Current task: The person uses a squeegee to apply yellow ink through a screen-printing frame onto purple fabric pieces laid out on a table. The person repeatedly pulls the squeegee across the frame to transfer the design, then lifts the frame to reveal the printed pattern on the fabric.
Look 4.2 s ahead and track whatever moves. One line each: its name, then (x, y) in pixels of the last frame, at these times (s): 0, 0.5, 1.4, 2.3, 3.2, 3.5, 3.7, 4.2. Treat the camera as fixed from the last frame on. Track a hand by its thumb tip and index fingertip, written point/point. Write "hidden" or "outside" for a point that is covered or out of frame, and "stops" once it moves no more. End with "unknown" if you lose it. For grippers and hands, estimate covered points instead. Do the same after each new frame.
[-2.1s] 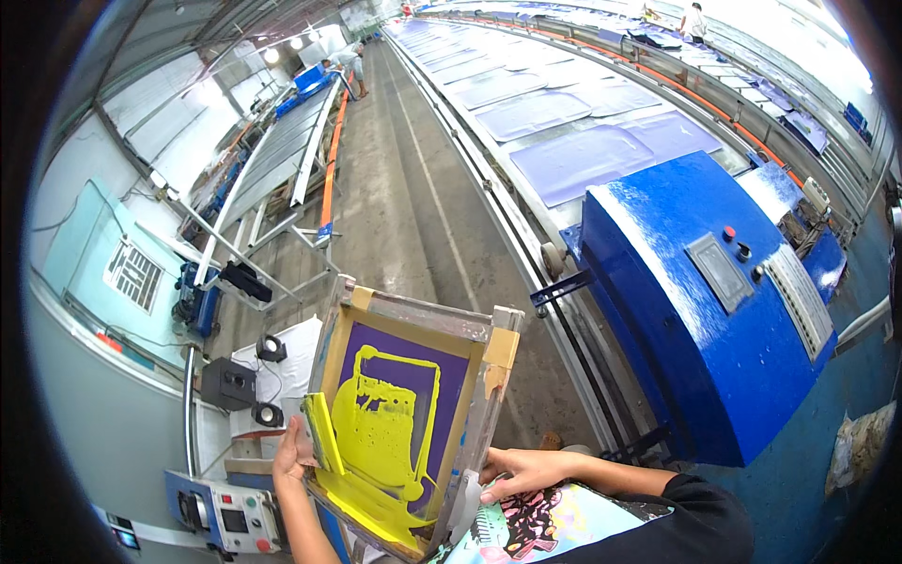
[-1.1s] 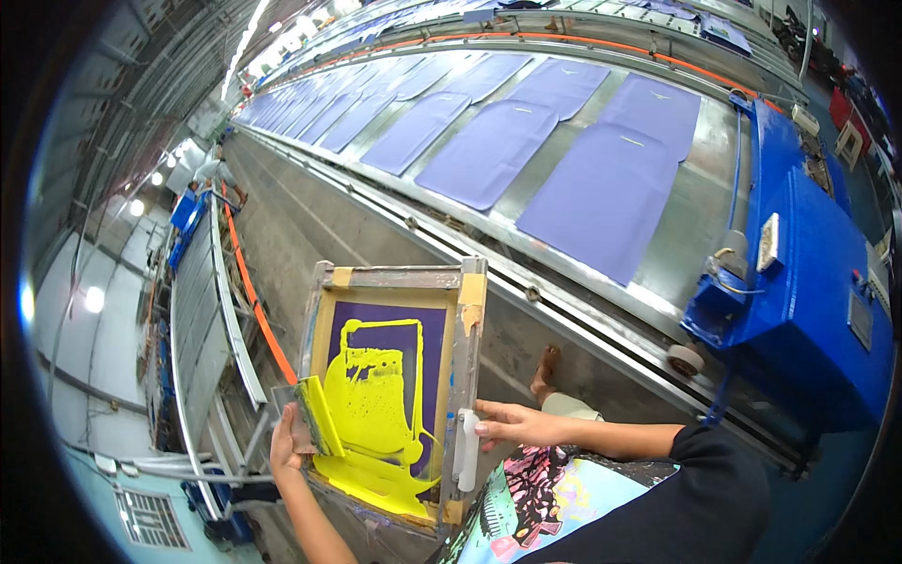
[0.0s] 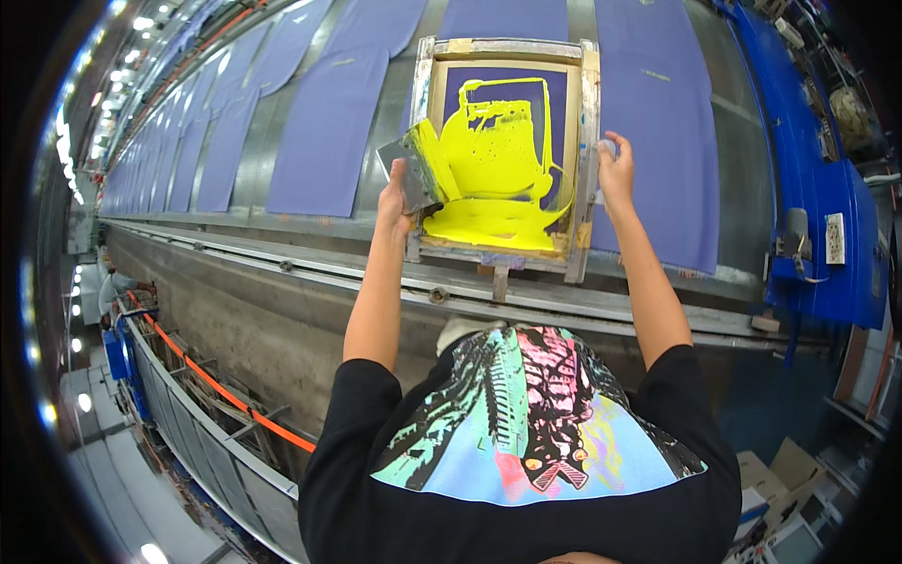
screen-printing frame: (503, 152) (496, 165) (479, 162) (478, 153) (487, 125) (551, 142) (552, 157) (528, 159)
metal-handled squeegee: (419, 168) (411, 183) (490, 101) (479, 160) (488, 192) (552, 211) (555, 218) (502, 214)
left hand: (400, 160)/(419, 160) (390, 174)/(405, 174) (468, 108)/(482, 97) (459, 166)/(476, 159) (465, 221)/(486, 192) (537, 234)/(560, 208) (539, 235)/(559, 213) (486, 236)/(500, 212)
right hand: (606, 140)/(605, 132) (599, 161)/(594, 158) (585, 155)/(581, 152) (581, 156)/(575, 154) (563, 94)/(556, 93) (641, 120)/(637, 116) (647, 151)/(643, 148) (621, 154)/(617, 151)

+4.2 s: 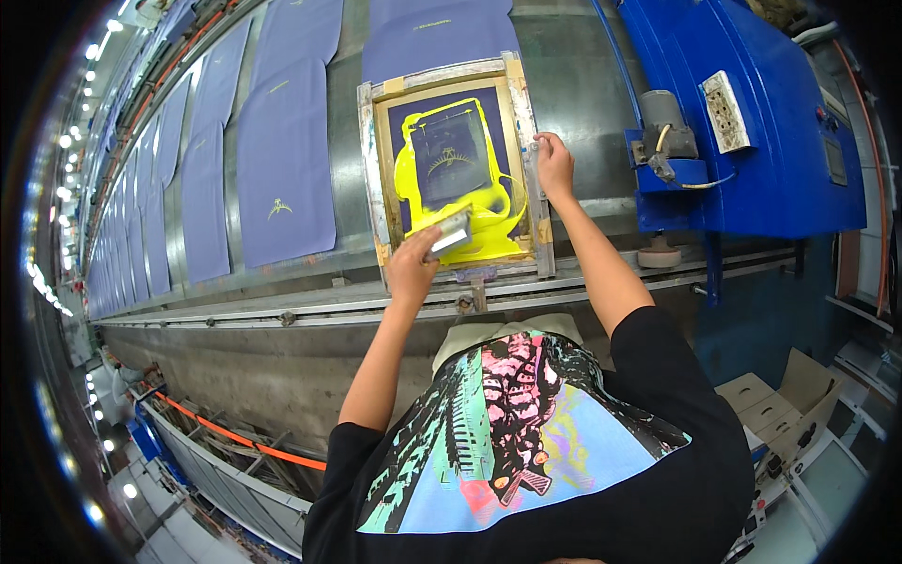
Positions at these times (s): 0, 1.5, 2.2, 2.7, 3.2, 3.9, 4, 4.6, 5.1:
screen-printing frame: (452, 172) (447, 181) (477, 167) (433, 166) (386, 167) (410, 163) (403, 168) (406, 163) (416, 152)
metal-handled squeegee: (440, 234) (440, 136) (492, 218) (442, 211) (382, 221) (405, 153) (394, 117) (401, 143) (420, 180)
left hand: (431, 259)/(437, 233) (423, 145)/(436, 132) (480, 244)/(495, 212) (430, 229)/(441, 204) (373, 240)/(381, 213) (384, 167)/(398, 148) (372, 130)/(389, 117) (383, 159)/(392, 141) (404, 184)/(421, 172)
right hand: (541, 138)/(538, 137) (536, 151)/(532, 152) (578, 136)/(572, 137) (524, 130)/(519, 128) (469, 132)/(466, 131) (509, 122)/(505, 121) (503, 122)/(499, 121) (506, 129)/(504, 126) (516, 113)/(514, 113)

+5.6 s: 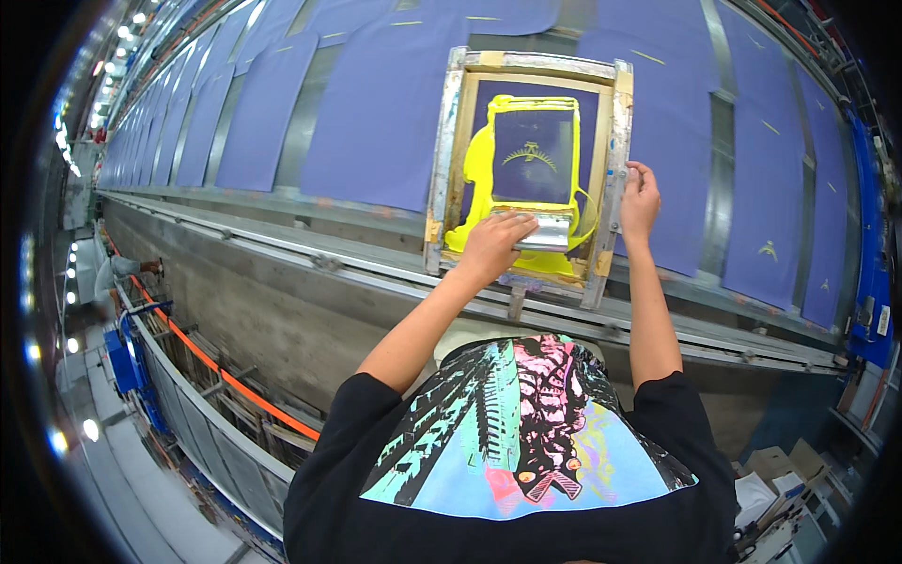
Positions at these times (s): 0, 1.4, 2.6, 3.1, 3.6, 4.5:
screen-printing frame: (530, 169) (476, 156) (518, 162) (472, 157) (484, 171) (488, 176)
metal-handled squeegee: (533, 228) (477, 141) (513, 216) (472, 217) (472, 250) (482, 157)
left hand: (514, 249)/(535, 222) (458, 146)/(474, 132) (496, 229)/(516, 211) (458, 236)/(476, 212) (456, 264)/(476, 246) (465, 165)/(479, 150)
right hand: (634, 171)/(629, 168) (579, 159)/(574, 156) (611, 154)/(605, 151) (568, 156)/(563, 153) (582, 168)/(577, 164) (584, 178)/(580, 176)

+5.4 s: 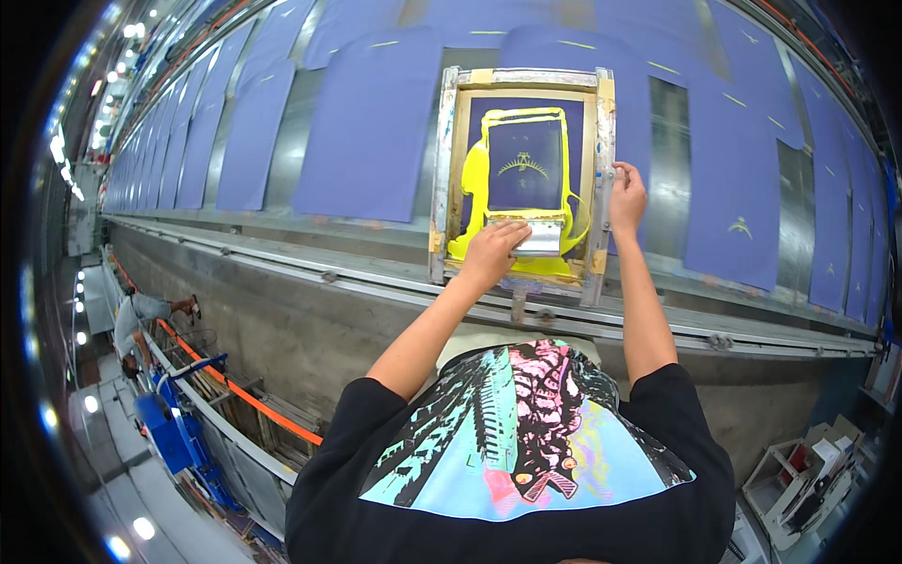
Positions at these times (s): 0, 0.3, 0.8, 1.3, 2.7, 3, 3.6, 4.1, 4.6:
screen-printing frame: (523, 179) (420, 166) (423, 167) (417, 167) (448, 159) (418, 35) hidden hidden hidden
metal-handled squeegee: (527, 234) (419, 220) (408, 243) (419, 137) (452, 216) (338, 73) hidden hidden hidden
left hand: (504, 250)/(522, 227) (407, 236)/(422, 215) (395, 261)/(411, 240) (403, 144)/(417, 134) (440, 235)/(455, 209) (319, 113)/(323, 102) unknown
right hand: (616, 168)/(611, 166) (514, 159)/(511, 157) (514, 161)/(510, 158) (508, 164)/(505, 161) (550, 149)/(547, 147) (605, 29)/(594, 31) unknown

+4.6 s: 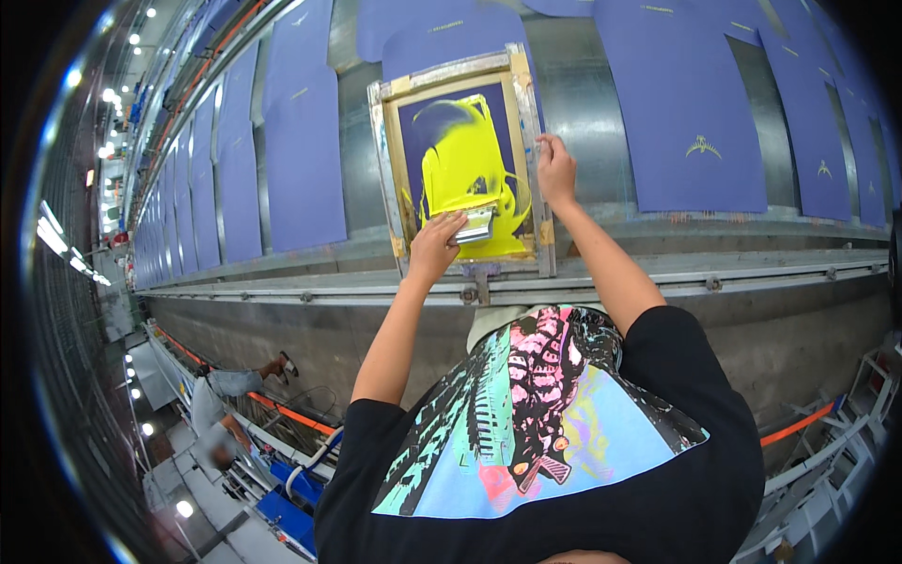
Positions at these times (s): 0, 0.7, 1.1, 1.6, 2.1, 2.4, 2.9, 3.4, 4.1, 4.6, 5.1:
screen-printing frame: (459, 165) (480, 229) (489, 229) (488, 213) (506, 222) (507, 241) (490, 245) (489, 247) (493, 244) (500, 247) (520, 248)
metal-handled squeegee: (462, 226) (477, 244) (487, 210) (490, 222) (508, 225) (511, 257) (496, 262) (492, 272) (494, 250) (497, 228) (524, 265)
left hand: (452, 239)/(466, 215) (472, 250)/(473, 243) (481, 213)/(484, 210) (485, 224)/(489, 220) (503, 228)/(508, 225) (507, 262)/(511, 255) (493, 269)/(496, 260) (489, 279)/(493, 270) (490, 253)/(495, 249) (492, 232)/(496, 227) (519, 272)/(524, 263)
right hand: (545, 142)/(540, 140) (507, 220)/(506, 218) (517, 218)/(515, 217) (520, 204)/(519, 203) (536, 212)/(536, 211) (538, 228)/(537, 227) (520, 236)/(520, 235) (519, 237)/(518, 236) (523, 236)/(523, 236) (530, 238)/(530, 237) (552, 238)/(552, 237)

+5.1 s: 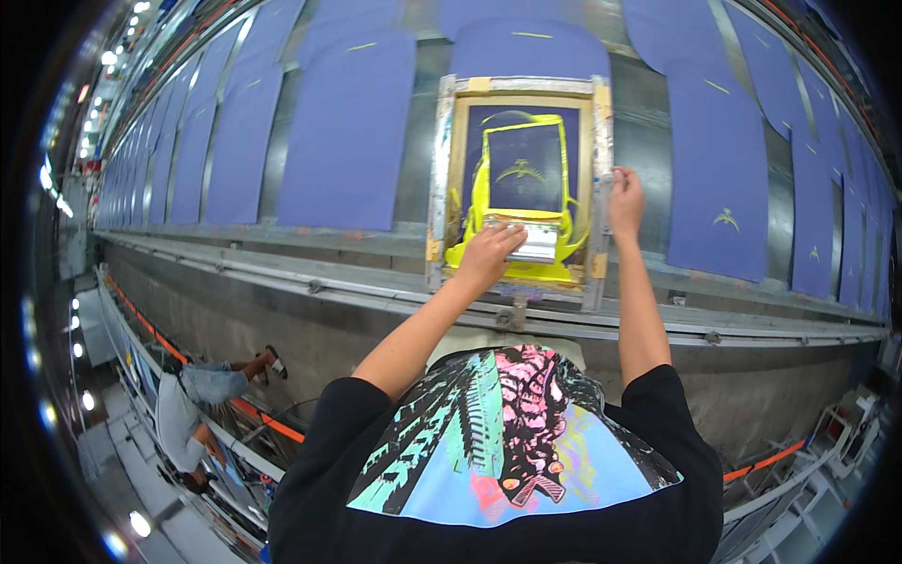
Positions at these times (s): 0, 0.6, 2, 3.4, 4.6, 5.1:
screen-printing frame: (520, 186) (480, 186) (488, 182) (453, 181) (466, 187) (460, 185)
metal-handled squeegee: (523, 237) (486, 243) (489, 125) (457, 232) (463, 167) (464, 195)
left hand: (505, 255)/(525, 232) (474, 265)/(486, 239) (472, 138)/(480, 123) (444, 249)/(456, 227) (448, 178)/(459, 165) (447, 197)/(463, 190)
right hand: (619, 172)/(616, 172) (575, 173)/(571, 173) (582, 173)/(578, 172) (542, 163)/(540, 162) (554, 174)/(553, 174) (548, 167)/(547, 166)

